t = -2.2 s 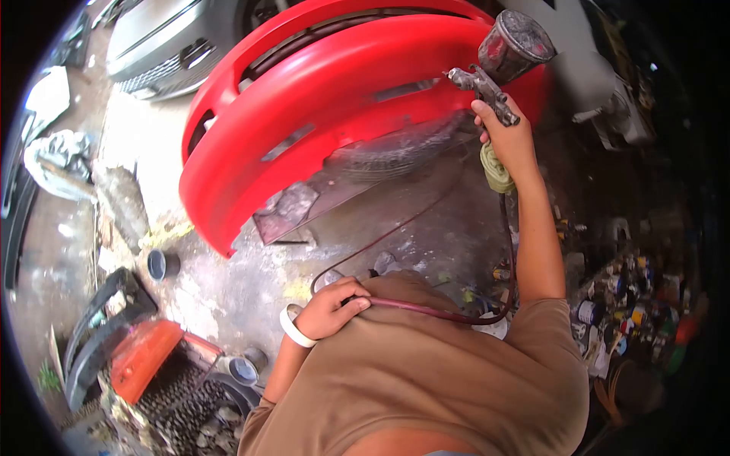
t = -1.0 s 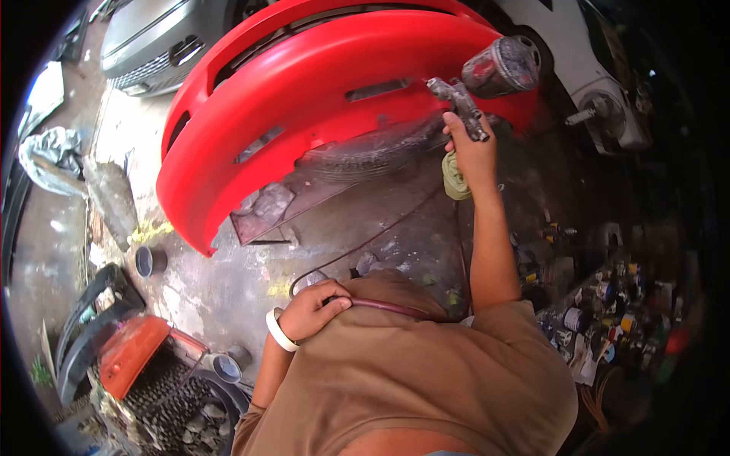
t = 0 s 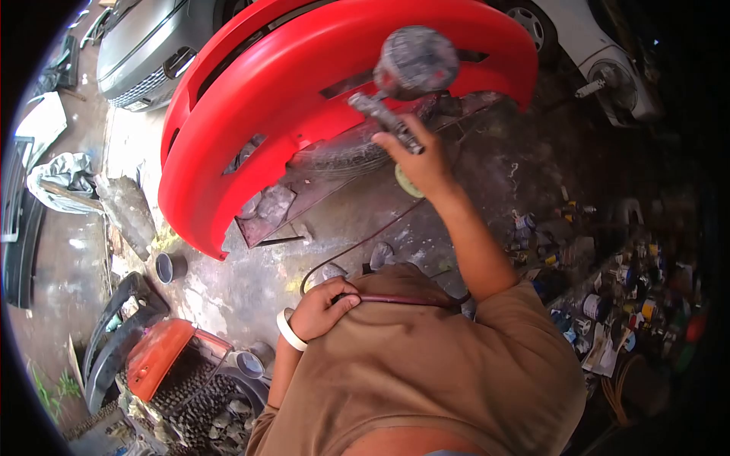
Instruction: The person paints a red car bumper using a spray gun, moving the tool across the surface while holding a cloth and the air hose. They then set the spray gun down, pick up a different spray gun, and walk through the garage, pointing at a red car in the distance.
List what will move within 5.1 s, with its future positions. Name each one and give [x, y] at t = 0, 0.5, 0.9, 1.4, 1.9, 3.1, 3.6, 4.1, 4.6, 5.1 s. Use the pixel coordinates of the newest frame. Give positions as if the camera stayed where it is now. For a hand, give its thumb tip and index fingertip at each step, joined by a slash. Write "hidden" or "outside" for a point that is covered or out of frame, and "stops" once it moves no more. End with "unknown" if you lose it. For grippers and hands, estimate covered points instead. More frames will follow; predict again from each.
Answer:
metal spray gun with paint cup: [399, 93] [429, 93] [502, 88] [368, 106] [339, 129] [265, 242] [294, 242] [379, 221] [474, 222] [509, 256]
dark red air hose: [405, 300] [402, 305] [400, 304] [391, 294] [383, 293] [317, 296] [343, 280] [422, 261] [473, 254] [494, 251]
yellow-green cloth: [407, 182] [419, 180] [471, 164] [387, 191] [367, 208] hidden hidden hidden hidden hidden
left hand: [356, 301]/[357, 297] [351, 304]/[351, 302] [349, 302]/[348, 300] [342, 297]/[344, 294] [339, 296]/[341, 295] [283, 262]/[275, 249] [308, 254]/[305, 244] [397, 233]/[389, 223] [465, 233]/[455, 220] [482, 242]/[478, 227]
right hand: [375, 139]/[389, 126] [398, 128]/[411, 125] [471, 106]/[476, 110] [351, 152]/[366, 136] [329, 172]/[344, 155] [288, 283]/[290, 261] [328, 277]/[318, 255] [409, 256]/[393, 235] [473, 247]/[472, 239] [492, 269]/[491, 268]

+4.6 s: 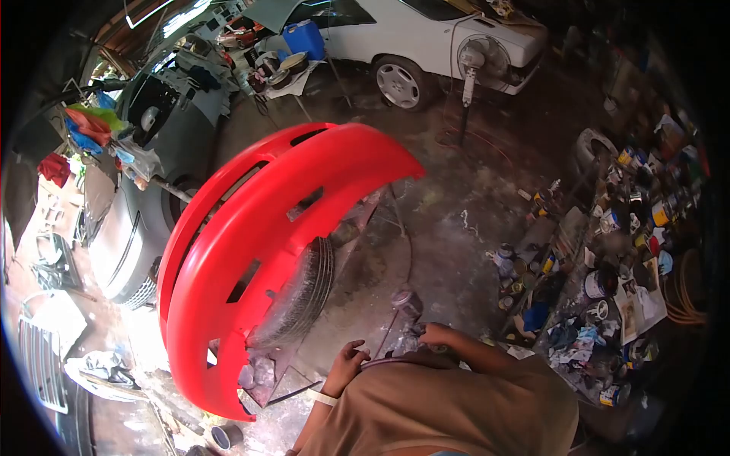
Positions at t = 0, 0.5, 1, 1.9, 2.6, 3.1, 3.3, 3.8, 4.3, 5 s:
metal spray gun with paint cup: [408, 319] [472, 317] [457, 273] [461, 152] [461, 92] [450, 67] [424, 57] [365, 42] [324, 65] [273, 47]
dark red air hose: [390, 360] [409, 347] [383, 332] [413, 224] [450, 150] [451, 131] [442, 138] [413, 132] [379, 124] [308, 113]
yellow-green cloth: hidden hidden hidden hidden hidden hidden [444, 66] [379, 53] hidden hidden
left hand: [366, 351]/[363, 342] [386, 350]/[385, 336] [365, 337]/[360, 334] [373, 229]/[370, 241] [431, 129]/[427, 141] [434, 119]/[430, 132] [428, 137]/[426, 151] [427, 141]/[434, 155] [365, 124]/[373, 134] [289, 120]/[299, 122]
right hand: [417, 340]/[417, 332] [459, 340]/[462, 337] [453, 300]/[457, 284] [459, 168]/[461, 158] [473, 98]/[465, 96] [460, 72]/[452, 72] [430, 62]/[425, 62] [368, 51]/[364, 53] [331, 62]/[332, 65] [273, 49]/[272, 50]

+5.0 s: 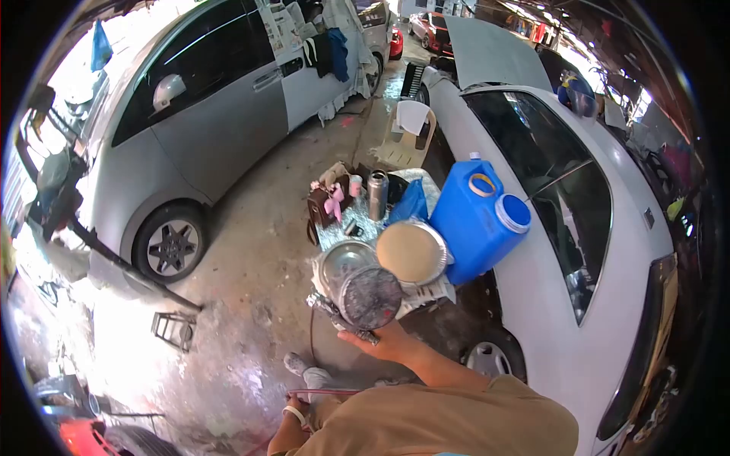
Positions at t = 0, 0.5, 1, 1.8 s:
metal spray gun with paint cup: [357, 307] [241, 215] [233, 176] [281, 108]
dark red air hose: [325, 391] [239, 346] [200, 226] [264, 123]
yellow-green cloth: hidden [223, 248] [215, 201] hidden
left hand: [288, 383]/[302, 389] [225, 340]/[230, 343] [216, 229]/[207, 203] [275, 108]/[283, 110]
right hand: [343, 338]/[343, 321] [218, 236]/[226, 214] [213, 189]/[224, 176] [257, 105]/[269, 106]

